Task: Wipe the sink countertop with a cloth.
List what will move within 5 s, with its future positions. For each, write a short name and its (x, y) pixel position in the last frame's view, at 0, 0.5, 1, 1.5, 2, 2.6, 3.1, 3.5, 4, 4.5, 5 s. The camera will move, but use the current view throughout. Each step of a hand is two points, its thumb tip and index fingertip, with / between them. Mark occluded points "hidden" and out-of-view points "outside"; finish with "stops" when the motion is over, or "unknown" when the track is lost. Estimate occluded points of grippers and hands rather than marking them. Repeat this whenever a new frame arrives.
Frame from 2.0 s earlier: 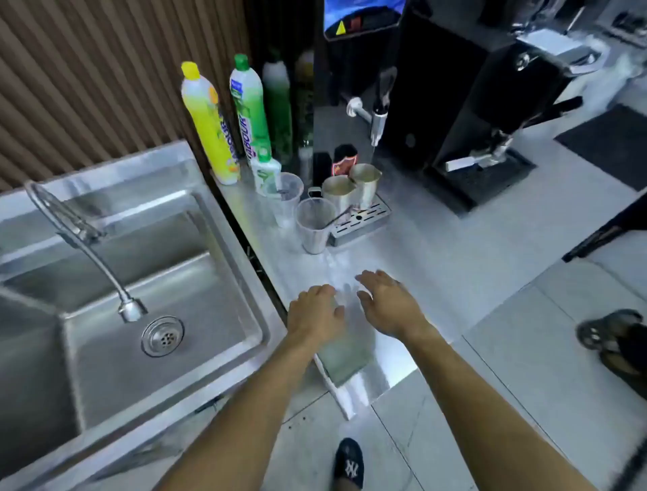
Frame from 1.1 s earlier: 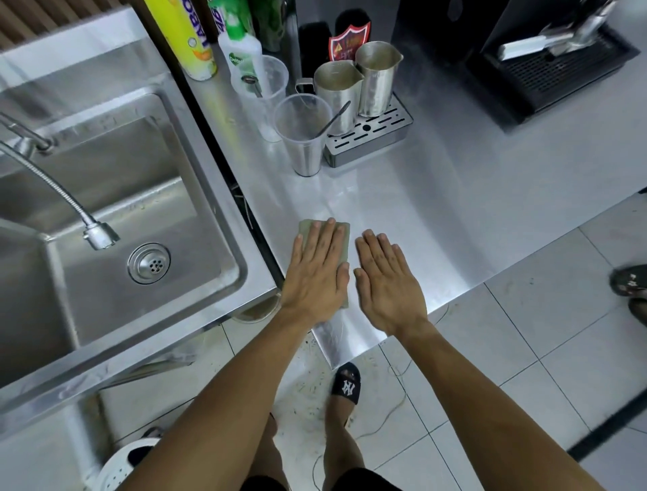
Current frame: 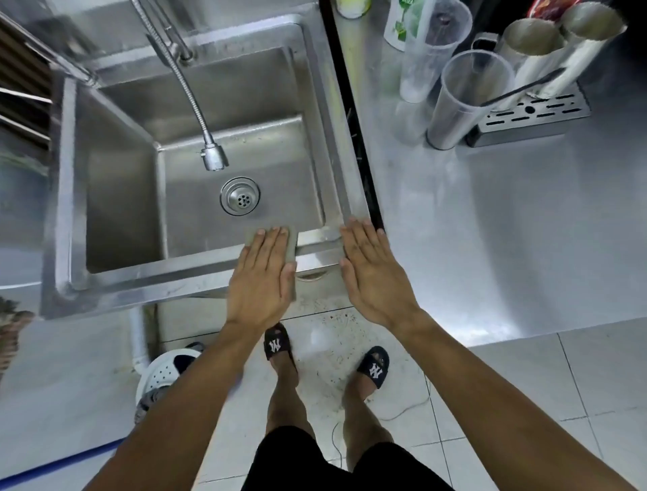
green cloth: (273, 259) (230, 267) (250, 260) (290, 261) (200, 271) (120, 281) (126, 285) (128, 279) (168, 275) (96, 293) (53, 287)
left hand: (286, 262)/(280, 233) (242, 277)/(246, 249) (263, 275)/(271, 244) (308, 265)/(310, 236) (216, 282)/(216, 253) (141, 283)/(142, 255) (146, 291)/(154, 258) (139, 297)/(155, 267) (187, 286)/(190, 258) (107, 283)/(97, 264) (63, 289)/(68, 259)
right hand: (347, 259)/(348, 227) (334, 259)/(338, 225) (336, 257)/(338, 224) (336, 263)/(338, 230) (329, 261)/(334, 229) (205, 273)/(205, 244) (212, 257)/(201, 227) (236, 271)/(229, 241) (256, 258)/(252, 232) (171, 283)/(162, 257) (148, 291)/(140, 266)

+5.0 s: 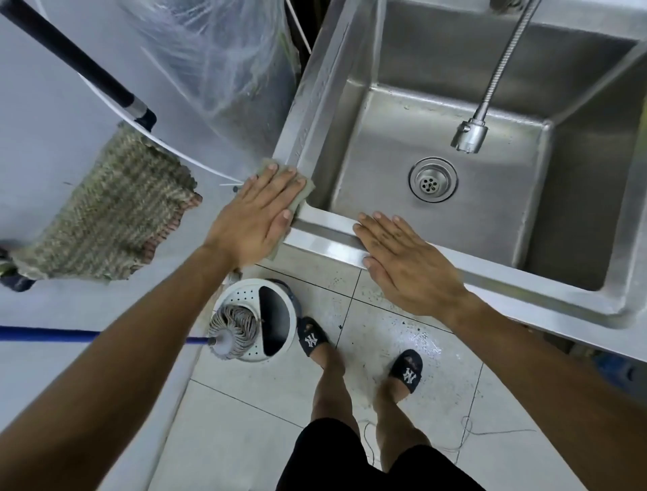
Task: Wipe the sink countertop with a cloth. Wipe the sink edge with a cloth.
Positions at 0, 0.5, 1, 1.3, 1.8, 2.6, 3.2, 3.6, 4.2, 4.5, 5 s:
green cloth: (277, 202) (274, 180) (275, 192) (278, 195) (300, 127) (302, 125) (298, 126) (299, 121) (324, 74) (322, 70) (326, 47)
left hand: (285, 210)/(296, 179) (289, 194)/(295, 159) (284, 207)/(298, 178) (288, 218)/(295, 183) (311, 139)/(316, 107) (310, 138)/(320, 108) (300, 137)/(298, 114) (290, 174)/(286, 162) (305, 171)/(300, 139) (314, 144)/(308, 111) (325, 107)/(318, 79)
right hand: (369, 258)/(362, 223) (336, 246)/(327, 214) (345, 243)/(337, 219) (343, 256)/(335, 220) (344, 249)/(338, 218) (312, 240)/(301, 207) (347, 170)/(332, 158) (292, 135)/(275, 116) (309, 83)/(297, 61) (310, 77)/(295, 61) (321, 48)/(314, 14)

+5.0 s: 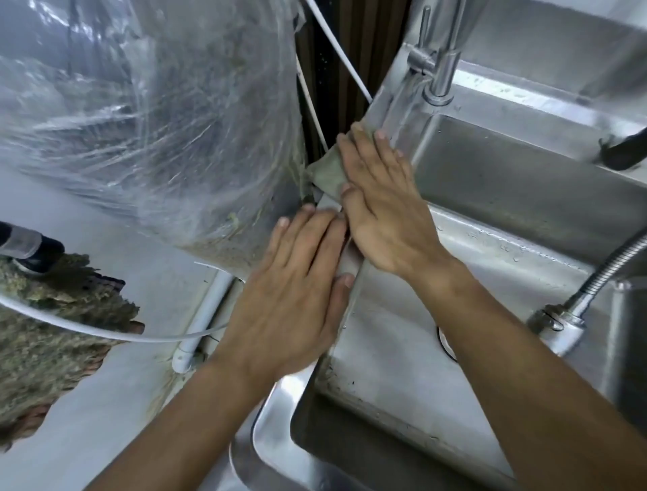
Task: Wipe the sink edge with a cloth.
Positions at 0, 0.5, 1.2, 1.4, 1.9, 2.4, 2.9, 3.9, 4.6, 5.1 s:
green cloth: (356, 176) (373, 140) (382, 139) (393, 96) (409, 85) (404, 77) (405, 78) (402, 107) (403, 104) (403, 114)
left hand: (343, 271)/(338, 221) (353, 254)/(351, 200) (355, 255)/(349, 202) (355, 255)/(350, 201) (355, 254)/(353, 201) (385, 194)/(380, 138) (373, 190)/(372, 140) (365, 191)/(366, 134) (369, 187)/(369, 133) (369, 187)/(369, 131)
right hand: (348, 179)/(344, 129) (364, 143)/(364, 101) (373, 147)/(376, 100) (379, 105)/(391, 65) (373, 97)/(369, 59) (377, 86)/(376, 50) (378, 87)/(379, 52) (387, 120)/(400, 83) (389, 116)/(394, 73) (443, 177)/(422, 130)

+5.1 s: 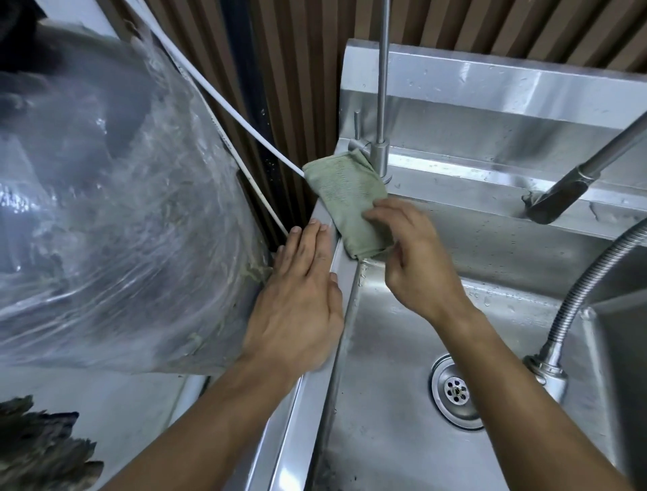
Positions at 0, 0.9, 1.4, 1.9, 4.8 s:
green cloth: (350, 200) (335, 177) (342, 198) (457, 42) hidden
left hand: (330, 273)/(321, 221) (331, 274)/(323, 224) (330, 274)/(323, 221) (333, 271)/(328, 234) (360, 235)/(355, 191)
right hand: (398, 251)/(370, 212) (313, 190)/(302, 162) (327, 213)/(320, 175) (450, 44)/outside unknown

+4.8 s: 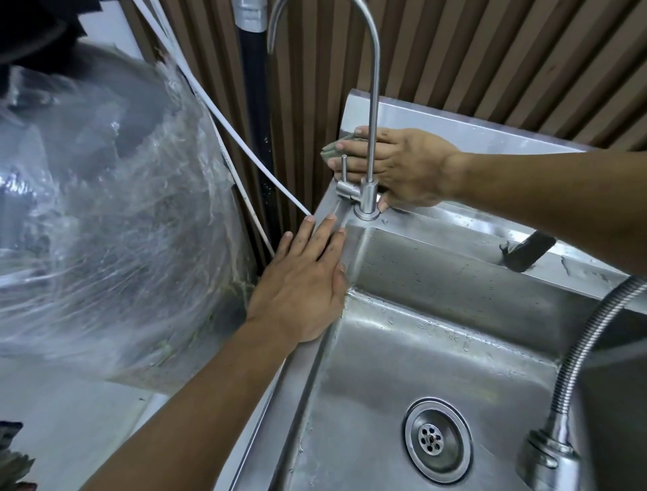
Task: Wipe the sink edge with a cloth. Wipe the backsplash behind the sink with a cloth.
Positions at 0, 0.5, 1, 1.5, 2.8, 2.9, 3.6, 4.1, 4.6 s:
green cloth: hidden hidden (368, 136) (410, 119) (514, 156) (524, 160) (456, 137) (423, 144) (430, 172)
left hand: (343, 263)/(344, 221) (343, 263)/(342, 222) (342, 262)/(344, 222) (358, 252)/(353, 221) (363, 239)/(352, 204) (365, 238)/(353, 202) (363, 236)/(355, 201) stops

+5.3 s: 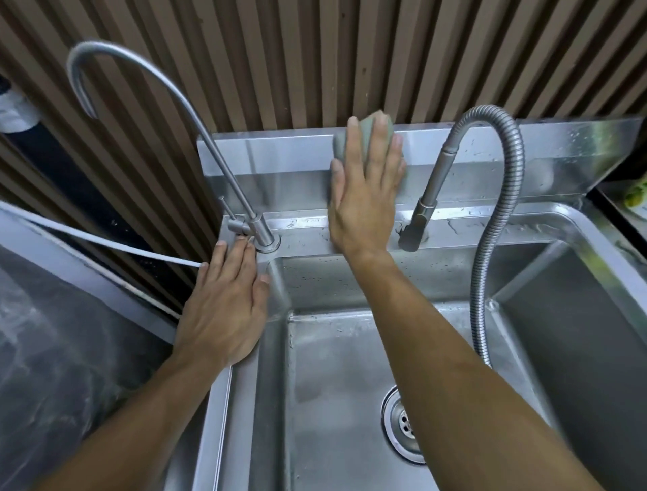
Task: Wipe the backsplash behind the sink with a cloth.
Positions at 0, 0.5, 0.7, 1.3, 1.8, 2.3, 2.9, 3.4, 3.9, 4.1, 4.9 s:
green cloth: (364, 142) (408, 148) (361, 147) (393, 150) (358, 158) outside (540, 130) (576, 128) (587, 129) (508, 135) (608, 130)
left hand: (261, 273)/(250, 241) (262, 272)/(249, 239) (262, 272)/(249, 239) (266, 273)/(249, 242) (270, 277)/(272, 261) (394, 184)/(386, 132) (401, 167)/(406, 119) (395, 171)/(401, 119) (397, 172)/(397, 118) (399, 170)/(400, 116) (398, 177)/(401, 119)
right hand: (342, 161)/(360, 124) (381, 154)/(412, 128) (336, 162)/(348, 127) (376, 160)/(386, 133) (352, 176)/(360, 143) (637, 157)/outside (510, 143)/(543, 108) (559, 133)/(578, 107) (571, 133)/(582, 110) (485, 148)/(502, 110) (604, 131)/(638, 109)

